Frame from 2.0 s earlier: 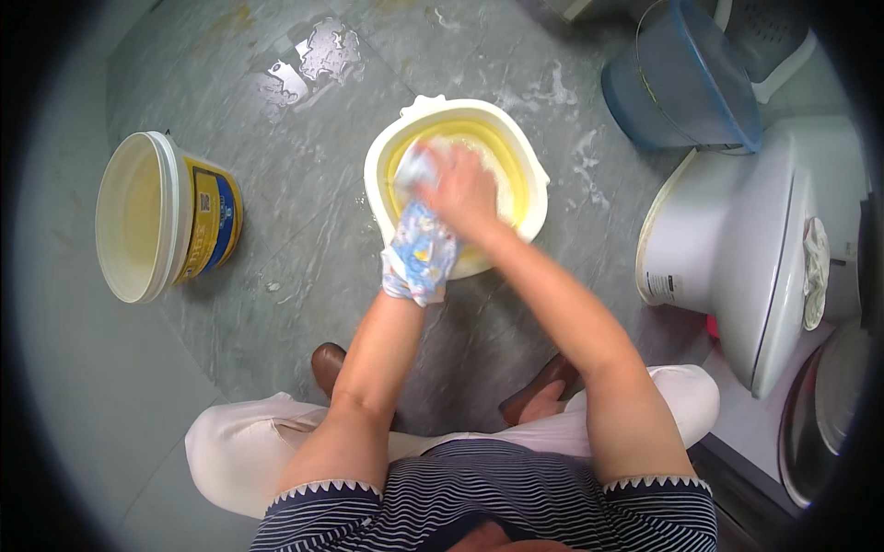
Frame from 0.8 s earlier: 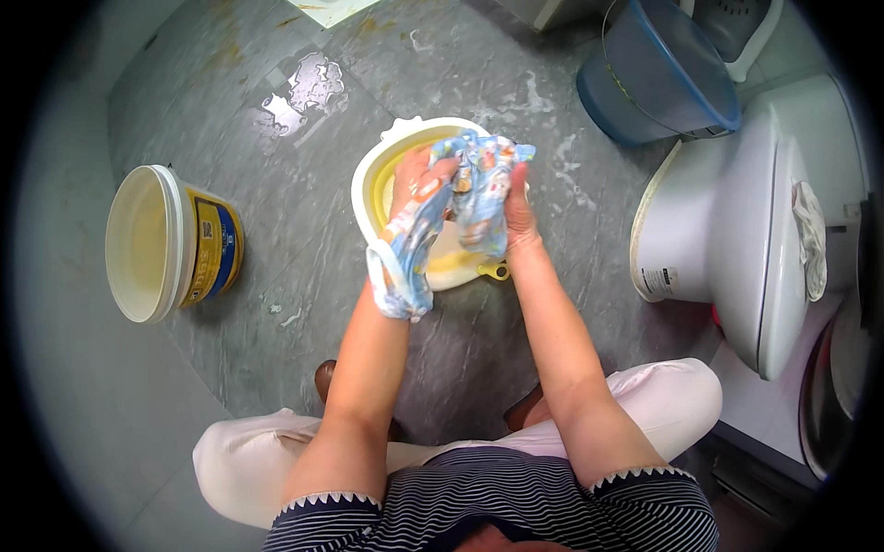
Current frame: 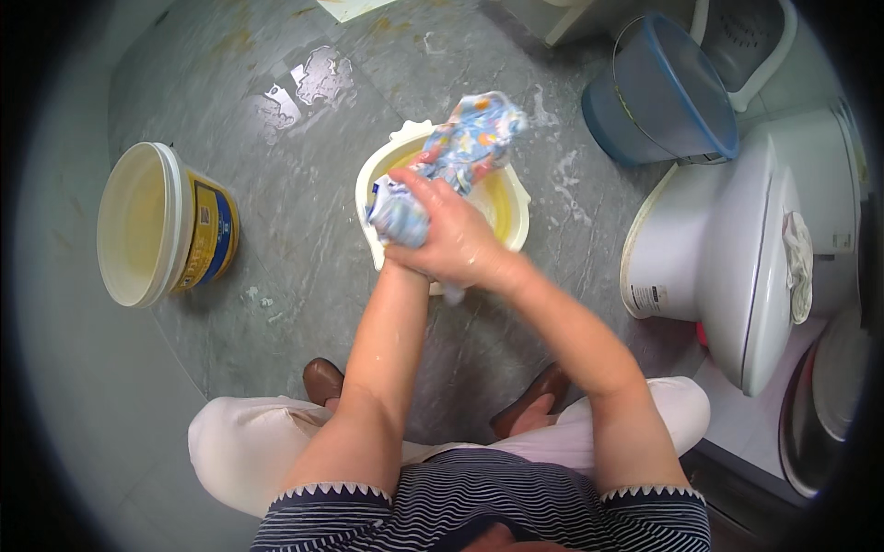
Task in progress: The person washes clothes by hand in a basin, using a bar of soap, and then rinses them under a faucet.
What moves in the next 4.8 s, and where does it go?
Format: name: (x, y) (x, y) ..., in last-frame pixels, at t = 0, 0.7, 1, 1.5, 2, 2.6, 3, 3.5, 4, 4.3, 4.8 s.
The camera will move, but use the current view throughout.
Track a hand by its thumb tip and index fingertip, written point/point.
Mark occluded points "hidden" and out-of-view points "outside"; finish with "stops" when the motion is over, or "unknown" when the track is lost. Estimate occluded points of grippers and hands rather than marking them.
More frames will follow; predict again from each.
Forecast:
blue patterned garment: (442, 163) (471, 137) (466, 158) (487, 183) (478, 225) (434, 194) (482, 205) (457, 221) (475, 226) (539, 239) (488, 214)
bar of soap: (453, 287) (509, 158) (581, 134) (521, 136) (458, 142) (422, 197) (448, 133) (439, 140) (456, 127) (633, 91) (806, 218)
left hand: (415, 137)/(459, 124) (448, 139)/(460, 130) (426, 118)/(445, 116) (435, 118)/(471, 120) (449, 168)/(471, 155) (443, 156)/(464, 143) (455, 161)/(477, 152) (453, 163)/(479, 150) (468, 179)/(498, 168) (535, 196)/(563, 202) (481, 180)/(505, 173)
right hand: (398, 248)/(395, 183) (512, 127)/(509, 119) (565, 116)/(561, 113) (490, 177)/(487, 150) (443, 172)/(457, 141) (427, 216)/(426, 175) (445, 148)/(454, 126) (432, 169)/(441, 128) (456, 158)/(466, 119) (632, 77)/(604, 72) (812, 204)/(803, 204)

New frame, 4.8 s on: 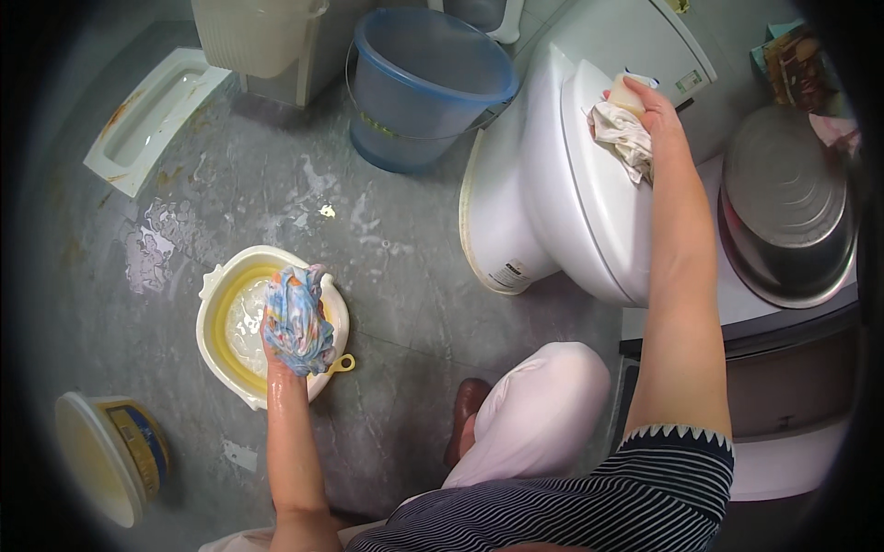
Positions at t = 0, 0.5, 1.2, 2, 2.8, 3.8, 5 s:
blue patterned garment: (298, 320) (293, 315) (271, 308) (266, 310) (281, 305) (282, 265) (291, 296)
left hand: (275, 297)/(291, 276) (264, 294)/(288, 280) (231, 298)/(263, 270) (232, 315)/(224, 285) (235, 286)/(261, 277) (255, 304)/(259, 290) (259, 281)/(268, 278)
right hand: (627, 78)/(619, 84) (632, 102)/(648, 113) (272, 275)/(274, 270) (310, 300)/(293, 294) (287, 295)/(265, 281) (289, 200)/(285, 199) (277, 246)/(288, 250)

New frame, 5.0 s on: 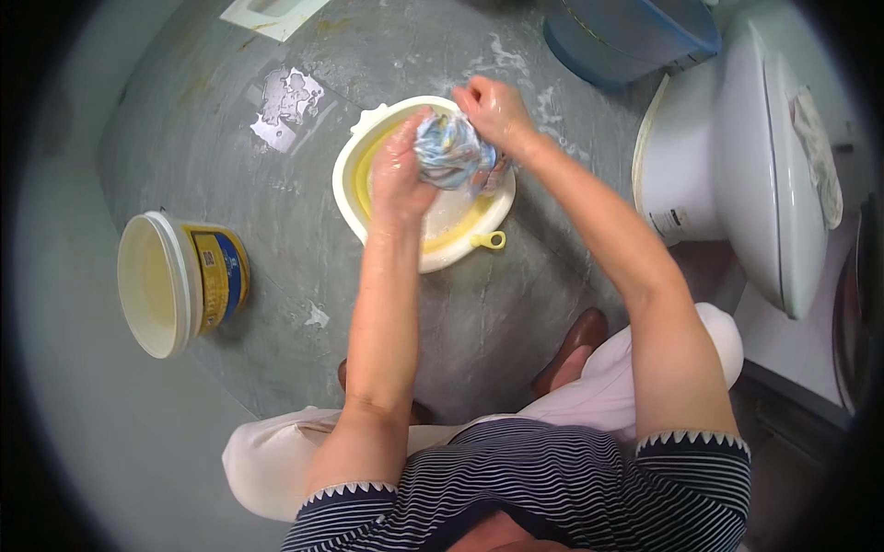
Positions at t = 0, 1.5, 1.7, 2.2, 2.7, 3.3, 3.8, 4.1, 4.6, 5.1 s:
blue patterned garment: (454, 150) (446, 203) (447, 206) (406, 166) (370, 197) (431, 185) (422, 117) (399, 158) (426, 200) (426, 194)
left hand: (426, 123)/(436, 123) (378, 166)/(392, 149) (406, 157)/(416, 143) (353, 111)/(362, 111) (362, 154)/(372, 143) (397, 130)/(404, 130) (396, 166)/(392, 146) (323, 162)/(327, 132) (392, 173)/(406, 165) (403, 177)/(390, 163)
right hand: (453, 96)/(461, 106) (383, 163)/(391, 160) (417, 142)/(423, 150) (428, 153)/(416, 159) (377, 175)/(370, 155) (410, 135)/(411, 134) (418, 74)/(400, 67) (433, 160)/(433, 159) (388, 184)/(396, 184) (434, 167)/(438, 158)

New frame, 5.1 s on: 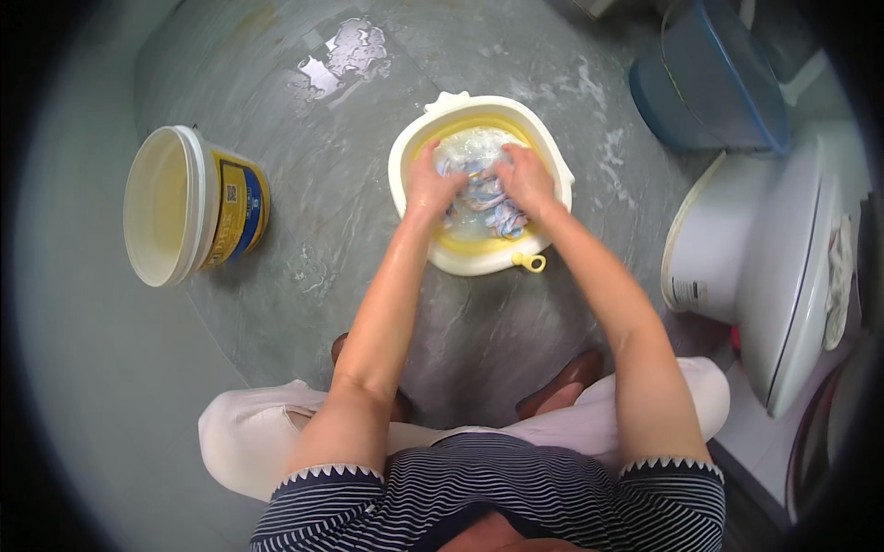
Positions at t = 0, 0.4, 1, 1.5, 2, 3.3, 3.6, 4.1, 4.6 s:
blue patterned garment: (482, 195) (452, 194) (479, 204) (487, 195) (466, 198) (479, 197) (464, 202) (490, 186) (488, 185)
left hand: (467, 170)/(456, 152) (454, 161)/(461, 161) (474, 186)/(451, 161) (470, 168)/(470, 170) (451, 163)/(461, 161) (481, 178)/(452, 153) (456, 166)/(470, 171) (476, 167)/(448, 156) (466, 166)/(458, 159)
right hand: (498, 170)/(503, 162) (463, 192)/(464, 185) (490, 197)/(495, 189) (498, 166)/(501, 153) (446, 225)/(439, 215) (493, 204)/(496, 183) (436, 235)/(423, 212) (501, 194)/(502, 180) (508, 179)/(511, 166)

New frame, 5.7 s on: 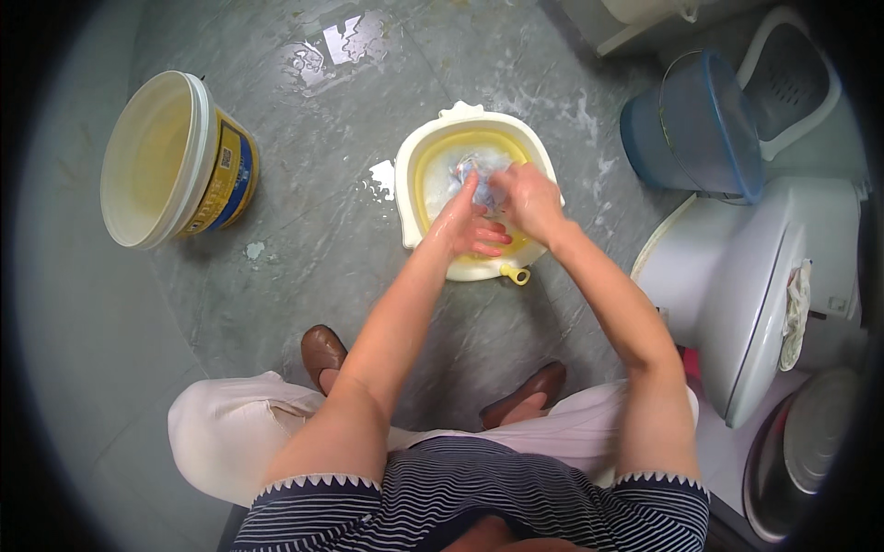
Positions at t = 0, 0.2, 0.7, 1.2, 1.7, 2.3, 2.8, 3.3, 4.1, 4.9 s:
blue patterned garment: (482, 186) (492, 223) (520, 213) (530, 205) (521, 195) (552, 220) (555, 220) (581, 294) (546, 300) (482, 310)
white and yellow basin: (478, 195) (478, 195) (478, 195) (478, 195) (478, 195) (478, 195) (478, 195) (467, 200) (277, 50) (136, 51)
left hand: (482, 175)/(502, 195) (486, 178)/(506, 190) (518, 198)/(538, 189) (542, 198)/(543, 207) (542, 217)/(535, 208) (572, 237)/(571, 227) (555, 239)/(534, 212) (578, 292)/(555, 267) (516, 332)/(460, 281) (226, 355)/(250, 326)
right hand: (504, 206)/(494, 198) (506, 298)/(495, 297) (549, 182)/(503, 165) (531, 164)/(527, 166) (530, 183)/(519, 161) (539, 171)/(545, 171) (546, 165)/(554, 158) (540, 231)/(532, 222) (446, 60)/(445, 60) outside/(194, 4)

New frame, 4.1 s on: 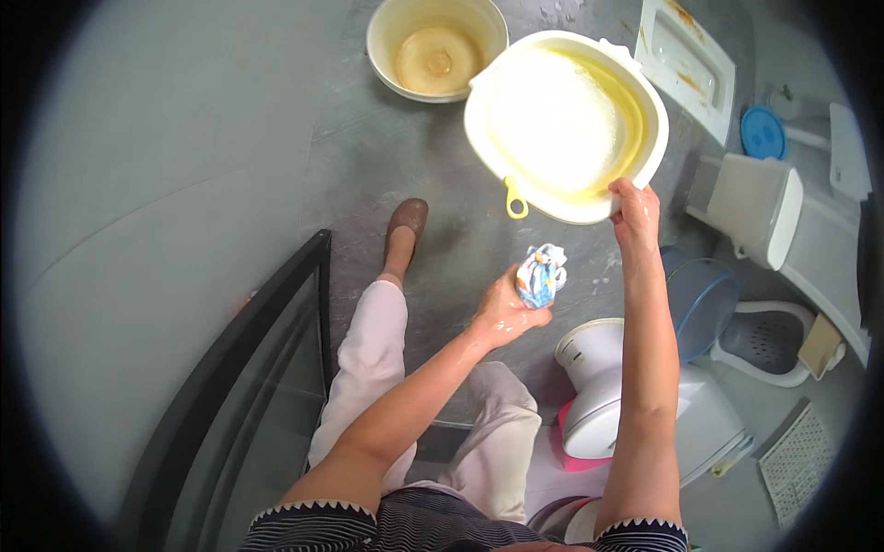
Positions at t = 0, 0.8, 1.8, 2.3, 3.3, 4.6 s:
blue patterned garment: (541, 276) (504, 250) (492, 166) (492, 166) (492, 166) hidden
white and yellow basin: (566, 127) outside (641, 207) (626, 261) (669, 307) hidden
bundle of white and cream clothes: (643, 426) (643, 426) (643, 426) (669, 369) (649, 280) (649, 280)
left hand: (548, 313)/(542, 280) (476, 267)/(460, 237) (553, 195)/(532, 168) (600, 256)/(604, 231) (626, 294)/(632, 268) unknown
right hand: (615, 187)/(616, 176) (561, 3)/outside (624, 277)/(624, 257) (647, 382)/(661, 385) (676, 369)/(677, 356) unknown

